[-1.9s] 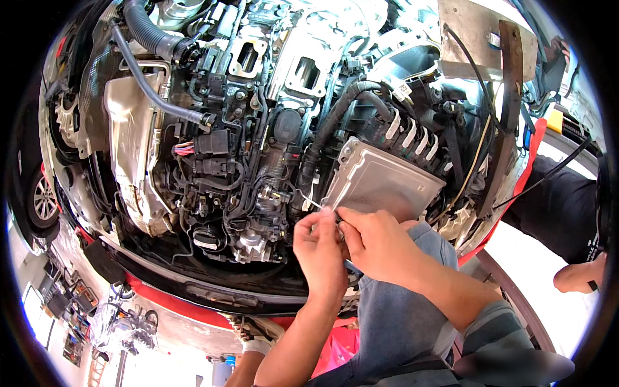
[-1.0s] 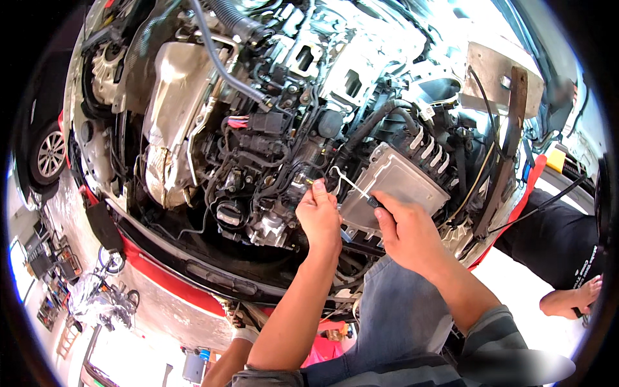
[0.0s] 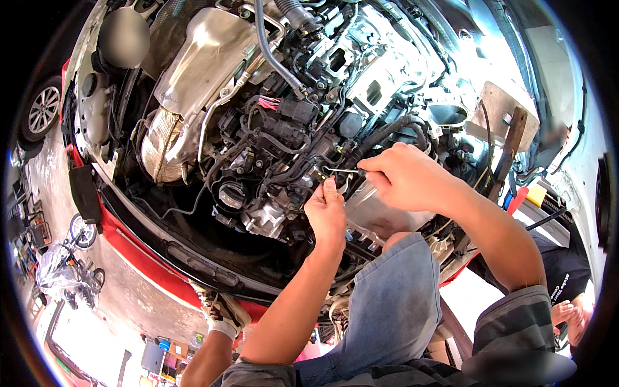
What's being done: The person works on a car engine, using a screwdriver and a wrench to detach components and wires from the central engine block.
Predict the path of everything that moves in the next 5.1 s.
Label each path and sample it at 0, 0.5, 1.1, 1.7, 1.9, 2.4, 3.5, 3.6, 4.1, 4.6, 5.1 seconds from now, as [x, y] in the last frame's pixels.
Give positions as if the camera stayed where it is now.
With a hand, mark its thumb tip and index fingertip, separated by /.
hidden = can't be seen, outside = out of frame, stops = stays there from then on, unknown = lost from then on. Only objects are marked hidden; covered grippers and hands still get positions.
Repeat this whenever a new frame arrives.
hook pick with blue and black handle: [362, 171] [385, 173] [363, 165] [323, 151] [327, 150] [319, 171] [319, 174] [320, 166] [367, 178] [361, 164] [357, 167]
left hand: [329, 179]/[341, 184] [329, 171]/[338, 176] [332, 167]/[337, 181] [329, 163]/[332, 178] [330, 162]/[335, 177] [316, 173]/[329, 175] [327, 172]/[338, 171] [327, 167]/[338, 172] [334, 171]/[340, 175] [333, 179]/[337, 177] [330, 182]/[341, 186]
right hand: [376, 176]/[373, 177] [397, 184]/[390, 173] [362, 180]/[370, 165] [334, 166]/[344, 164] [334, 163]/[345, 162] [330, 182]/[331, 168] [337, 177]/[339, 178] [339, 177]/[342, 175] [378, 188]/[376, 176] [376, 168]/[366, 159] [375, 170]/[364, 163]

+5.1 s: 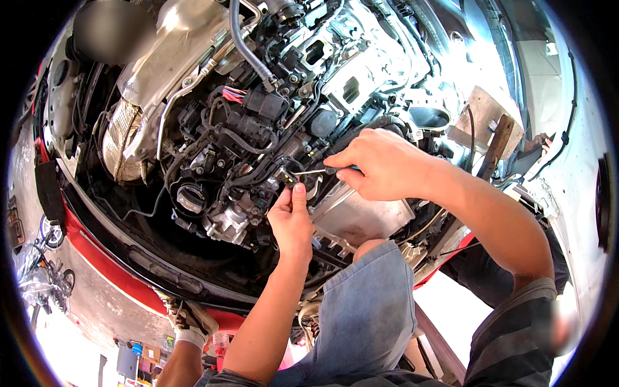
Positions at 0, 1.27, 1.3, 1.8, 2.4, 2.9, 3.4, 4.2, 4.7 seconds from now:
hook pick with blue and black handle: [329, 170] [358, 164] [359, 163] [299, 149] [293, 158] [317, 148] [359, 135] [291, 137] [315, 145]
black wiring connector: [291, 182] [307, 197] [305, 199] [294, 199] [300, 214] hidden hidden hidden hidden
left hand: [299, 185]/[309, 190] [317, 184]/[308, 193] [318, 185]/[308, 195] [281, 197]/[293, 188] [285, 206]/[298, 205] [274, 181]/[252, 159] [280, 188]/[270, 174] [281, 196]/[277, 186] [282, 200]/[275, 184]
right hand: [349, 174]/[336, 166] [375, 172]/[369, 161] [377, 173]/[373, 161] [293, 159]/[299, 142] [299, 177]/[310, 176] [306, 165]/[309, 174] [338, 140]/[334, 141] [269, 121]/[275, 132] [305, 157]/[312, 165]

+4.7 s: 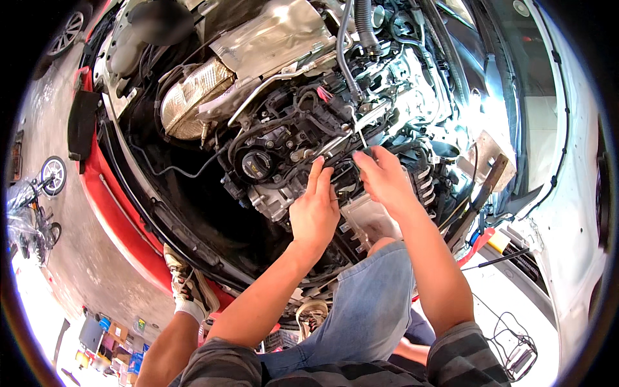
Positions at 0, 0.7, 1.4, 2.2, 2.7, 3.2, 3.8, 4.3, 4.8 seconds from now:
hook pick with blue and black handle: [367, 149] [415, 175] [403, 175] [403, 171] [405, 171] [403, 169] [401, 170] [401, 165] [405, 169]
left hand: [330, 187]/[327, 173] [345, 189]/[328, 160] [331, 173]/[324, 153] [332, 134]/[331, 123] [336, 116]/[328, 110] [334, 137]/[321, 102] [337, 131]/[313, 107] [319, 125]/[312, 104] [300, 177]/[292, 163]
right hand: [358, 156]/[359, 164] [409, 179]/[419, 173] [400, 177]/[408, 170] stops

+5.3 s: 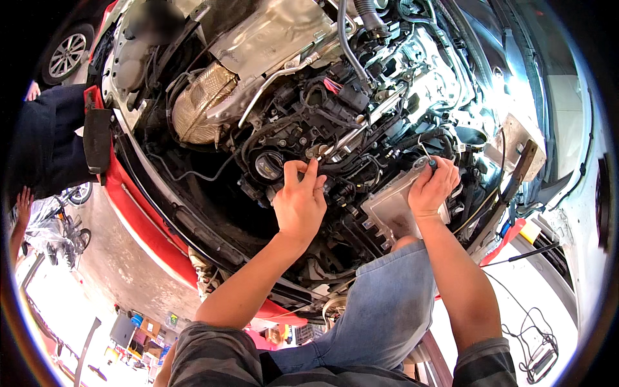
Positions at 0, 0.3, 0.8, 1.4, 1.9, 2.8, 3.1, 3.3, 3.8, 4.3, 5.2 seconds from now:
hook pick with blue and black handle: [431, 163] [432, 161] [427, 160] [417, 162] [417, 160] [423, 162] [427, 162] [385, 176] [360, 174] [363, 163] [374, 140]
left hand: [321, 176]/[315, 163] [323, 175]/[314, 162] [324, 162]/[311, 150] [351, 122]/[342, 114] [340, 126]/[328, 114] [361, 118]/[349, 101] [359, 114]/[351, 101] [358, 113]/[352, 100] [352, 107]/[352, 97] [358, 119]/[360, 99] [336, 173]/[325, 154]
right hand: [427, 165]/[432, 156] [427, 165]/[432, 156] [425, 166]/[430, 157] [418, 170]/[426, 158] [417, 169]/[424, 157] [423, 169]/[429, 158] [423, 169]/[427, 157] [382, 184]/[378, 176] [357, 181]/[353, 179] [368, 170]/[377, 172] [374, 141]/[389, 149]

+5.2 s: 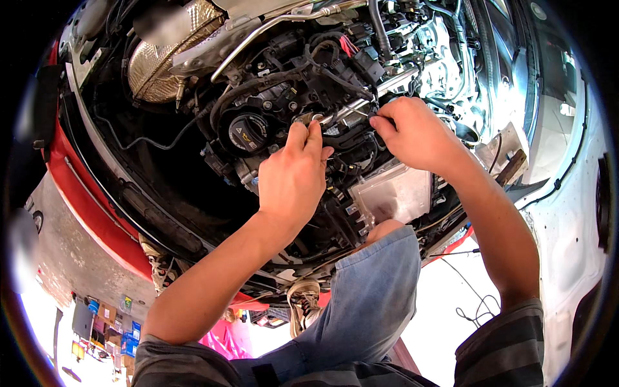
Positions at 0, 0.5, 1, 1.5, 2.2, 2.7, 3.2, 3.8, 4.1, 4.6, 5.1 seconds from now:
hook pick with blue and black handle: [375, 118] [372, 116] [373, 110] [354, 120] [343, 114] [355, 112] [357, 106] [353, 110] [355, 113] [363, 113] [318, 173]
left hand: [326, 150]/[316, 126] [326, 150]/[313, 126] [328, 150]/[315, 125] [325, 151]/[313, 126] [327, 153]/[314, 127] [328, 153]/[315, 128] [326, 149]/[312, 123] [324, 147]/[310, 124] [325, 147]/[313, 124] [327, 144]/[314, 123] [311, 146]/[324, 164]
right hand: [377, 119]/[389, 130] [376, 123]/[388, 129] [393, 128]/[389, 126] [371, 136]/[372, 134] [368, 132]/[366, 134] [379, 131]/[380, 133] [381, 127]/[381, 129] [377, 129]/[377, 129] [376, 132]/[376, 134] [384, 130]/[387, 128] [346, 188]/[345, 174]

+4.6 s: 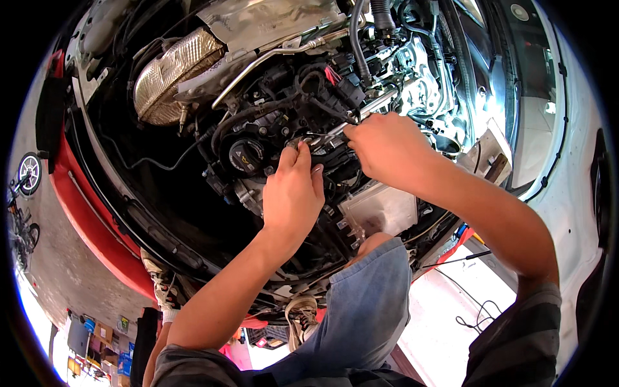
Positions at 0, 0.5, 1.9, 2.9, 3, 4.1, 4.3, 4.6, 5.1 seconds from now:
hook pick with blue and black handle: [347, 135] [309, 191] [275, 172] [277, 173] [277, 174] [289, 176] [292, 178] [277, 171] [276, 174]
left hand: [316, 165]/[304, 146] [302, 167]/[314, 183] [295, 142]/[296, 153] [301, 141]/[301, 155] [300, 140]/[301, 155] [303, 150]/[308, 155] [298, 151]/[301, 153] [291, 141]/[299, 141] [296, 141]/[302, 144]
right hand: [366, 150]/[370, 148] [335, 203]/[334, 190] [321, 137]/[320, 150] [320, 135]/[323, 143] [320, 134]/[322, 143] [320, 134]/[325, 145] [317, 135]/[322, 145] [318, 135]/[322, 144] [321, 132]/[321, 141]

